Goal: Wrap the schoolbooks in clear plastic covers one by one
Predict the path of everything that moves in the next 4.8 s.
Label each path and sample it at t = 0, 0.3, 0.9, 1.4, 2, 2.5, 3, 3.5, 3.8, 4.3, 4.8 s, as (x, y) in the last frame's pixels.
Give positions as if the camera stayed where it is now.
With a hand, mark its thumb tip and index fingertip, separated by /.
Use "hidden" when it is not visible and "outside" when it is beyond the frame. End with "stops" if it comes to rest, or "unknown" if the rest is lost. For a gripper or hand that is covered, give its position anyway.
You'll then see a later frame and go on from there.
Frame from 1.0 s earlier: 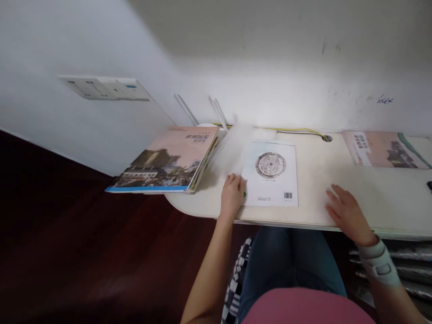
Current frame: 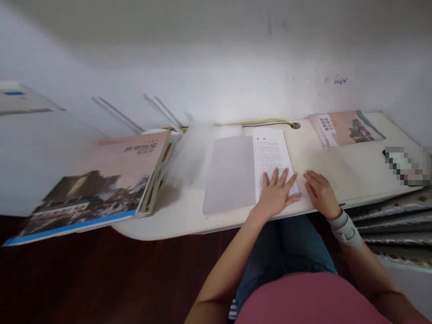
white and green calligraphy book: (254, 169) (258, 170) (261, 169) (263, 171) (264, 172) (263, 172) (260, 173) (260, 174) (259, 173) (261, 171) (264, 171)
clear plastic book cover: (257, 169) (261, 170) (265, 169) (267, 170) (266, 171) (266, 170) (266, 169) (265, 170) (266, 169) (266, 169) hidden
left hand: (300, 199)/(296, 176) (306, 197)/(301, 178) (306, 184)/(301, 173) (311, 183)/(303, 172) (304, 181)/(304, 176) (292, 165)/(299, 161) (296, 148)/(291, 139) (297, 149)/(291, 139) (297, 145)/(291, 136) (301, 183)/(294, 164) (307, 192)/(301, 170)
right hand: (306, 186)/(300, 175) (310, 198)/(308, 183) (310, 198)/(311, 181) (309, 199)/(311, 180) (307, 201)/(309, 181) stops

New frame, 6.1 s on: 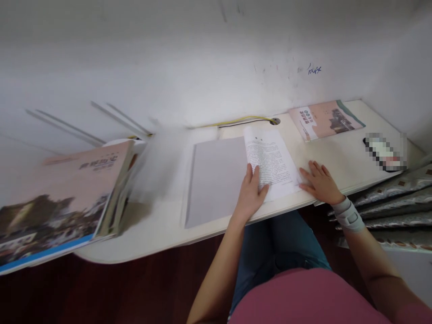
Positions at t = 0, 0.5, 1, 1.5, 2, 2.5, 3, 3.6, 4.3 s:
left hand: (267, 185)/(257, 167) (279, 189)/(268, 168) (279, 188)/(270, 166) (277, 185)/(266, 163) (277, 181)/(269, 161) (272, 185)/(264, 165) (262, 131)/(258, 133) (264, 134)/(264, 135) (277, 185)/(268, 166)
right hand: (300, 185)/(301, 170) (300, 185)/(301, 169) (301, 185)/(301, 169) (300, 185)/(302, 168) (301, 186)/(300, 171) (302, 178)/(302, 162) (298, 169)/(298, 155) (297, 170)/(298, 155) (296, 174)/(297, 155)

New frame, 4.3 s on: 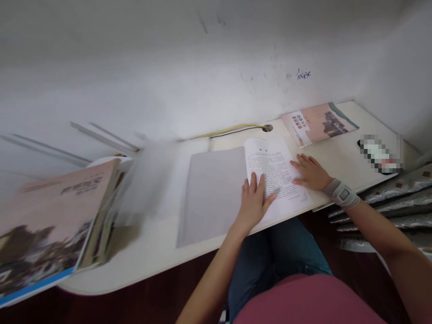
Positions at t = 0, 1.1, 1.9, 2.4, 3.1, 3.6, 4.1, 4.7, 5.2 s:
clear plastic book cover: (241, 184) (238, 188) (223, 198) stops
left hand: (273, 195)/(262, 176) (232, 191)/(218, 177) (197, 207)/(188, 196) (198, 211)/(189, 198) (200, 210)/(187, 198) (199, 211)/(187, 198) (198, 210)/(187, 199) (198, 210)/(191, 199) (192, 210)/(187, 221)
right hand: (292, 182)/(292, 162) (295, 179)/(295, 163) (268, 206)/(273, 186) (261, 215)/(266, 191) (258, 214)/(267, 188) (253, 188)/(256, 166) (257, 183)/(261, 164) (267, 220)/(275, 195) (259, 226)/(258, 200)

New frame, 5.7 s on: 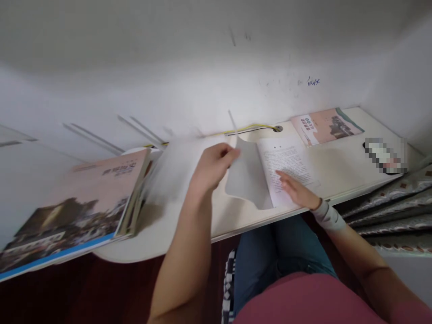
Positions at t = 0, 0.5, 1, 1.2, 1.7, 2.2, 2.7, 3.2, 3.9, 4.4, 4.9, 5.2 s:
white and green calligraphy book: (270, 173) (289, 165) (290, 169) (291, 170) (287, 169) (288, 168) (280, 170) (274, 173) stops
clear plastic book cover: (250, 182) (250, 182) (250, 182) (250, 182) (250, 182) (250, 182) (240, 178) (233, 181) (236, 182) stops
left hand: (238, 151)/(233, 159) (264, 180)/(259, 171) (270, 190)/(265, 181) (270, 190)/(265, 181) (273, 187)/(269, 179) (296, 177)/(289, 187) (259, 185)/(255, 181) (226, 195)/(215, 183) (229, 195)/(215, 183) (236, 196)/(223, 184) (233, 203)/(228, 187) (222, 207)/(221, 190)
right hand: (280, 183)/(273, 171) (311, 164)/(304, 156) (316, 161)/(313, 158) (316, 160)/(311, 163) (315, 162)/(304, 159) (304, 175)/(298, 160) (272, 193)/(267, 176) (251, 198)/(247, 184) (238, 209)/(239, 191) (239, 213)/(241, 196) (248, 203)/(241, 197) (246, 205)/(240, 197)

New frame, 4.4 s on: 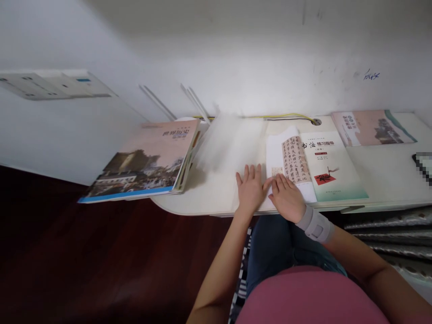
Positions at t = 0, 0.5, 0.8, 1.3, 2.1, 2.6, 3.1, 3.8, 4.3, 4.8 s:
left hand: (270, 178)/(259, 165) (265, 185)/(262, 168) (256, 185)/(258, 170) (274, 192)/(272, 186) (299, 177)/(287, 162) (288, 174)/(284, 164) (273, 147)/(272, 137) (270, 151)/(270, 146) (270, 149)/(269, 144) (269, 149)/(269, 142)
right hand: (270, 195)/(273, 180) (281, 188)/(274, 181) (279, 189)/(273, 180) (279, 182)/(272, 175) (312, 181)/(310, 166) (308, 188)/(304, 171) stops

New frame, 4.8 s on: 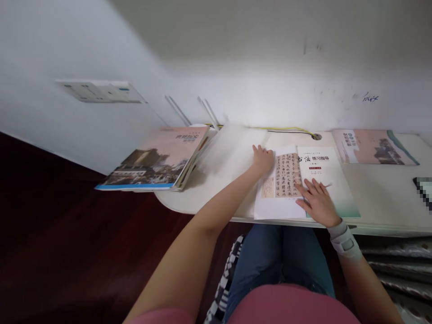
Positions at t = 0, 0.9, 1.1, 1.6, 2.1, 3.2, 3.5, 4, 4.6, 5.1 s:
clear plastic book cover: (271, 175) (265, 176) (266, 175) (264, 178) stops
left hand: (268, 159)/(269, 153) (285, 208)/(277, 191) (279, 206)/(274, 190) (272, 207)/(265, 185) (271, 209)/(266, 189) (269, 210)/(265, 192) (269, 209)/(265, 193) (270, 208)/(264, 192) (283, 202)/(278, 185) (274, 199)/(276, 187)
right hand: (298, 201)/(296, 185) (299, 202)/(298, 182) (299, 203)/(298, 184) (271, 177)/(269, 166) (266, 170)/(265, 160) (261, 163)/(259, 151) (259, 163)/(257, 151) (273, 164)/(274, 154) (311, 201)/(313, 186) (312, 201)/(315, 186)

